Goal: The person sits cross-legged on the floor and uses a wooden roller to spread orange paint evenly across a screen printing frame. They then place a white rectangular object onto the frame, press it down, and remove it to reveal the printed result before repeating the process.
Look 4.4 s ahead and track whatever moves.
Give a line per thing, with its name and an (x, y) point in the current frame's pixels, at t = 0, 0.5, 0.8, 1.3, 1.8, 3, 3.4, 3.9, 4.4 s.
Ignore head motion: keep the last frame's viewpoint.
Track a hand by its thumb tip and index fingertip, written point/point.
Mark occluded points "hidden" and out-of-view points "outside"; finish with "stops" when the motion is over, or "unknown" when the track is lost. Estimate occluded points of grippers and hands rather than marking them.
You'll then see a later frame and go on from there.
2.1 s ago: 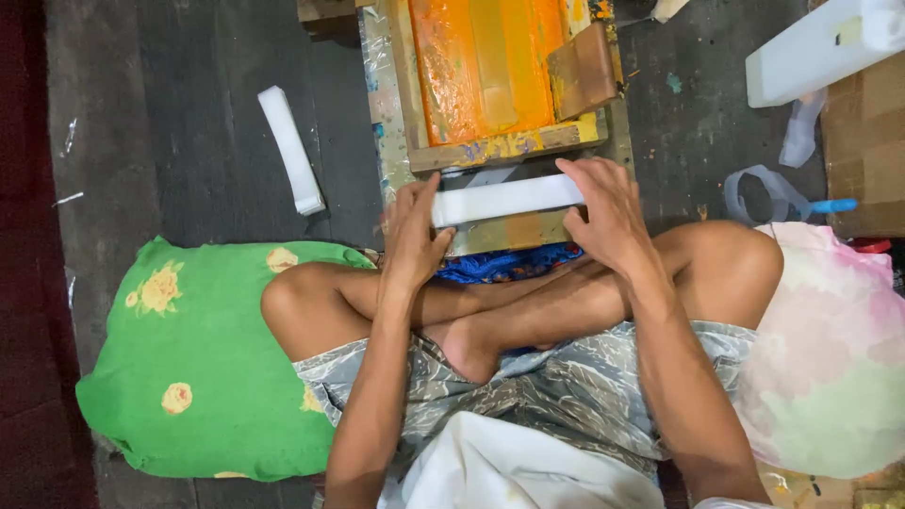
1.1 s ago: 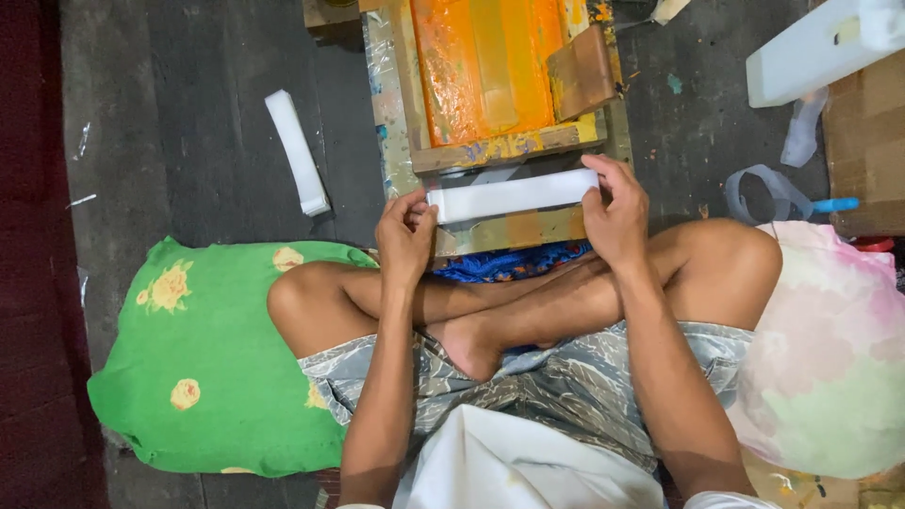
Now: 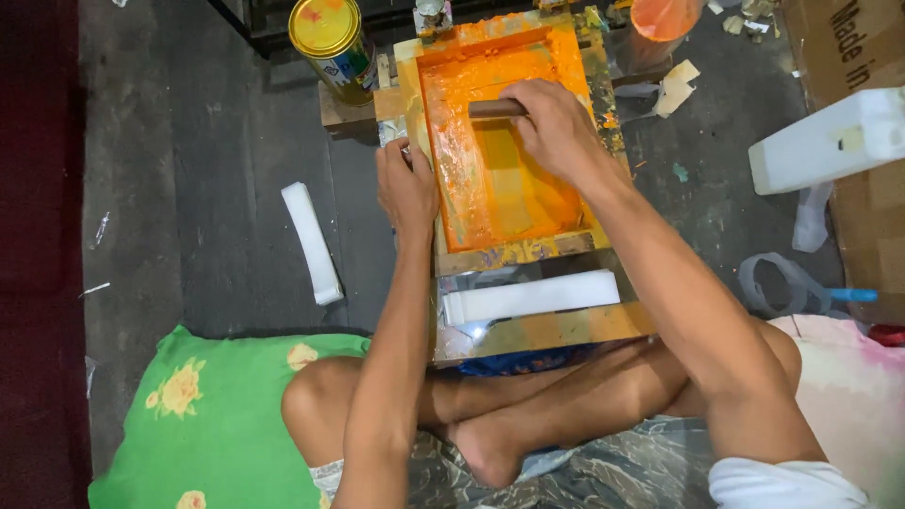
wooden squeegee: (506, 109) (503, 159) (521, 230) (523, 233) (504, 128) (520, 223) (501, 146) (501, 138) (520, 229)
left hand: (411, 146)/(410, 144) (411, 149)/(407, 141) (417, 177)/(412, 166) (421, 196)/(405, 170) (451, 146)/(442, 115) (490, 248)/(486, 229) (474, 178)/(455, 138) (463, 154)/(466, 138) (480, 248)/(484, 226)
right hand: (517, 118)/(502, 102) (512, 172)/(502, 162) (527, 246)/(519, 229) (536, 249)/(527, 225) (513, 139)/(510, 117) (544, 242)/(541, 200) (527, 164)/(525, 105) (527, 143)/(516, 126) (553, 243)/(540, 225)

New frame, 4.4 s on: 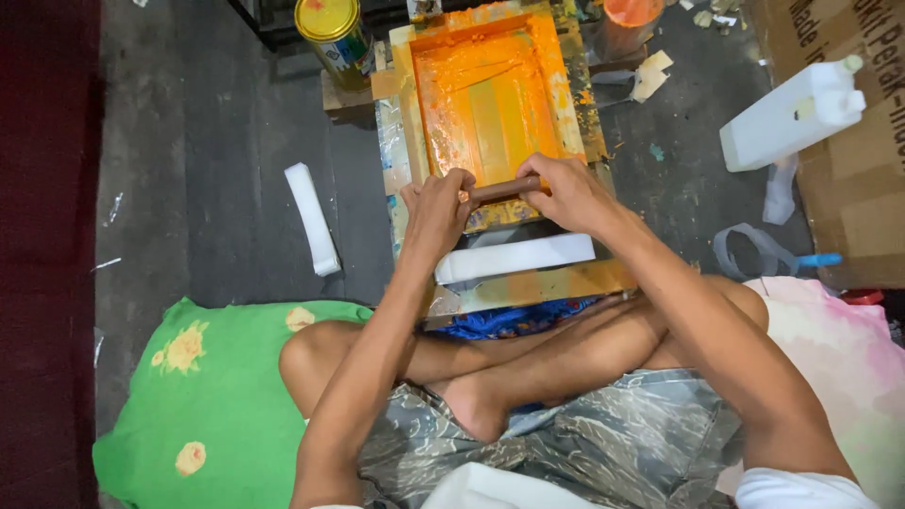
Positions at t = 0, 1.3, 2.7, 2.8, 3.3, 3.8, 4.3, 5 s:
wooden squeegee: (503, 189) (486, 123) (480, 84) (481, 96) (499, 178) (497, 160) (483, 75) (497, 180)
left hand: (467, 208)/(470, 187) (455, 138)/(461, 120) (440, 101)/(454, 84) (439, 105)/(455, 90) (464, 192)/(471, 168) (468, 191)/(457, 149) (452, 104)/(446, 66) (462, 191)/(468, 175)
right hand: (531, 197)/(519, 181) (511, 121)/(497, 113) (499, 84)/(498, 72) (503, 97)/(498, 79) (528, 179)/(519, 165) (522, 172)/(517, 118) (503, 83)/(505, 34) (525, 177)/(514, 167)

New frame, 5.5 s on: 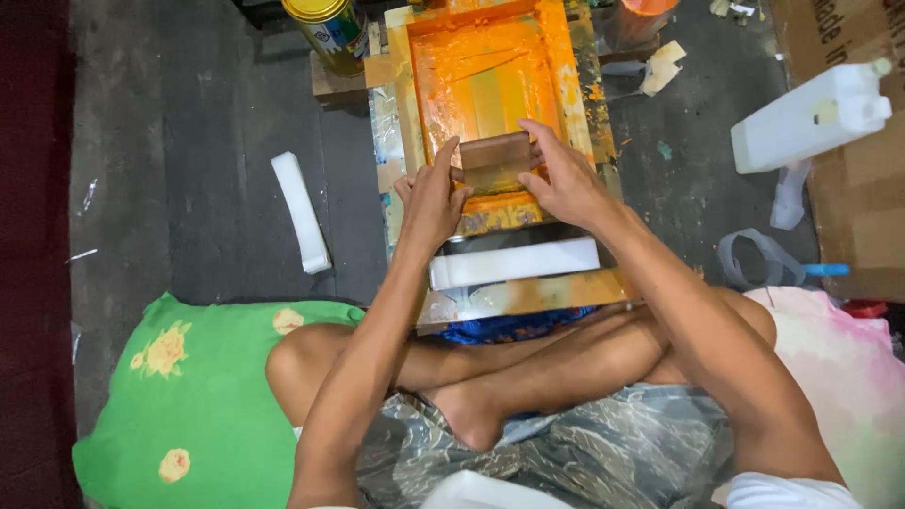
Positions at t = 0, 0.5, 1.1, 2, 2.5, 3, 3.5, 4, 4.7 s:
wooden squeegee: (495, 160) (488, 74) (501, 183) (484, 83) (494, 128) (504, 185) (491, 104) (492, 120) (523, 177)
left hand: (467, 191)/(454, 144) (451, 90)/(455, 74) (462, 188)/(470, 176) (452, 105)/(441, 63) (451, 137)/(459, 120) (469, 207)/(471, 179) (457, 130)/(452, 91) (444, 127)/(462, 108) (470, 204)/(443, 174)
right hand: (526, 176)/(522, 121) (508, 72)/(504, 37) (532, 182)/(516, 170) (506, 93)/(509, 32) (519, 125)/(505, 117) (535, 198)/(518, 165) (512, 111)/(513, 56) (519, 119)/(509, 105) (539, 195)/(535, 179)

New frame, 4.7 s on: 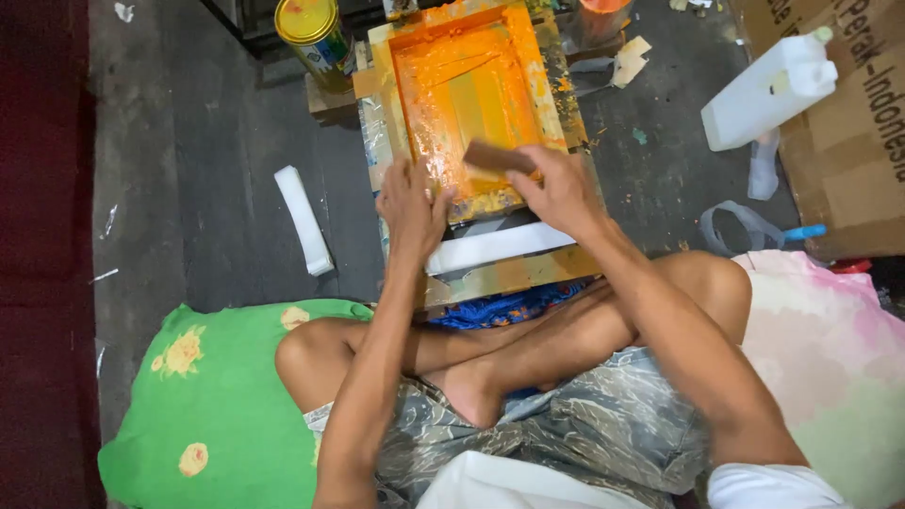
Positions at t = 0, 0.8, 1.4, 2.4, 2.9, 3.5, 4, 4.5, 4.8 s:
wooden squeegee: (499, 160) (546, 132) stops
screen printing frame with orange paint: (467, 110) (472, 109) (470, 36) (464, 121) stops
translucent white strip: hidden hidden (472, 152) (366, 137) (265, 212) (280, 217) hidden hidden hidden
left hand: (452, 187)/(426, 162) (427, 230)/(385, 176) (357, 93)/(292, 46) (419, 226)/(377, 185) (290, 240)/(294, 236) (291, 241)/(300, 239) (332, 196)/(330, 182) (631, 205)/(635, 170) (669, 216)/(663, 174)
right hand: (513, 172)/(508, 157) (541, 204)/(544, 197) (494, 216)/(487, 212) (416, 125)/(413, 124) (285, 230)/(280, 227) (309, 259)/(304, 258) (386, 221)/(370, 210) (681, 209)/(677, 179) (645, 208)/(653, 169)

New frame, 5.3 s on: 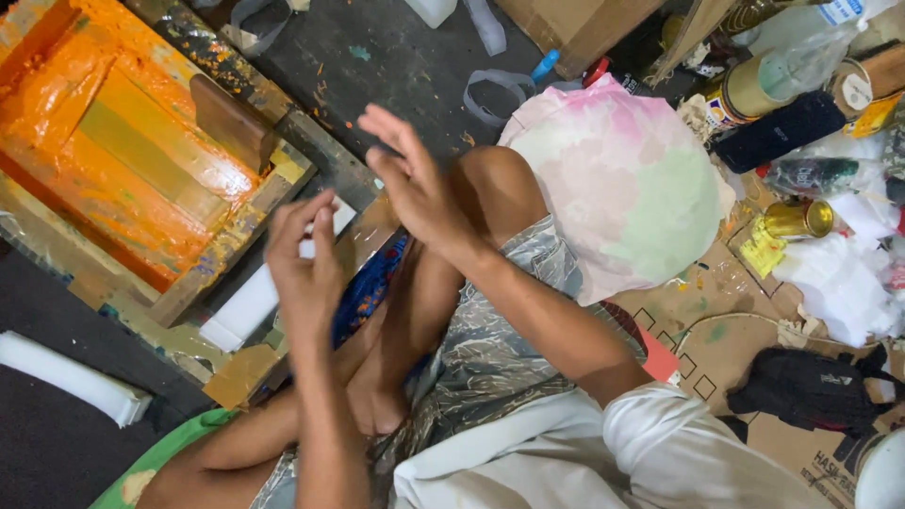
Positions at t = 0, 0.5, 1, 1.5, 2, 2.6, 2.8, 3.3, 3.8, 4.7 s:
translucent white strip: hidden hidden (299, 239) (217, 260) (263, 284) (271, 269) (263, 257) (302, 189) (302, 248) (269, 291)
left hand: (327, 211)/(333, 190) (309, 263)/(276, 244) (289, 258)/(284, 263) (189, 280)/(197, 269) (268, 305)/(225, 280) (255, 306)/(254, 302) (217, 315)/(213, 312) (294, 312)/(254, 278) (315, 289)/(268, 245) (208, 376)/(206, 361)
right hand: (375, 152)/(369, 106) (341, 209)/(322, 185) (338, 228)/(321, 192) (316, 244)/(294, 224) (325, 271)/(294, 257) (296, 207)/(279, 197) (320, 177)/(309, 161) (355, 134)/(347, 120) (348, 187)/(340, 170) (299, 237)/(301, 246)

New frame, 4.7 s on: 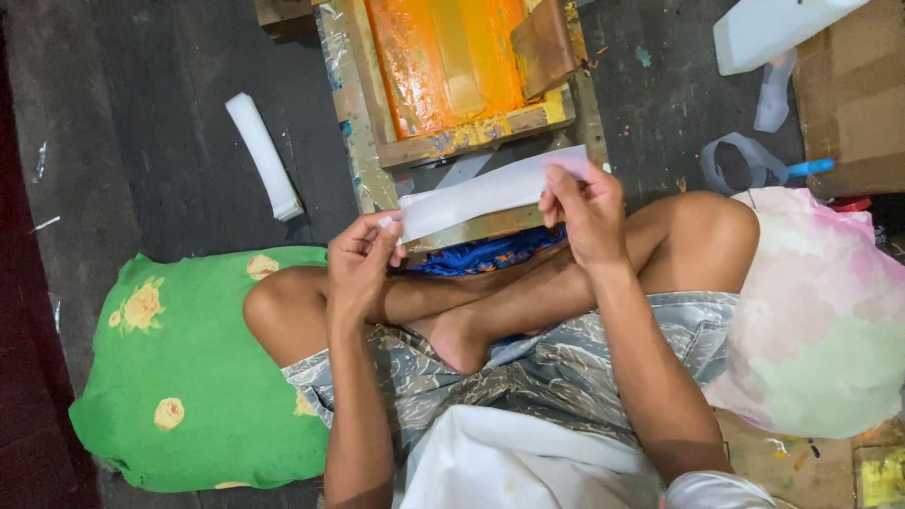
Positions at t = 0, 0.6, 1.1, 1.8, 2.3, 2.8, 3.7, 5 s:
translucent white strip: (488, 192) (488, 192) (517, 197) (486, 189) (461, 276) (437, 230) (464, 199) (459, 183)
left hand: (395, 224)/(399, 211) (395, 217)/(403, 207) (420, 215)/(429, 204) (388, 210)/(395, 194) (475, 227)/(466, 173) (480, 209)/(486, 182) (415, 211)/(418, 187) (365, 208)/(378, 178)
right hand: (549, 167)/(541, 175) (580, 162)/(568, 175) (520, 182)/(506, 179) (572, 189)/(557, 173) (515, 203)/(513, 185) (516, 211)/(514, 201) (532, 172)/(514, 165) (549, 149)/(531, 163)

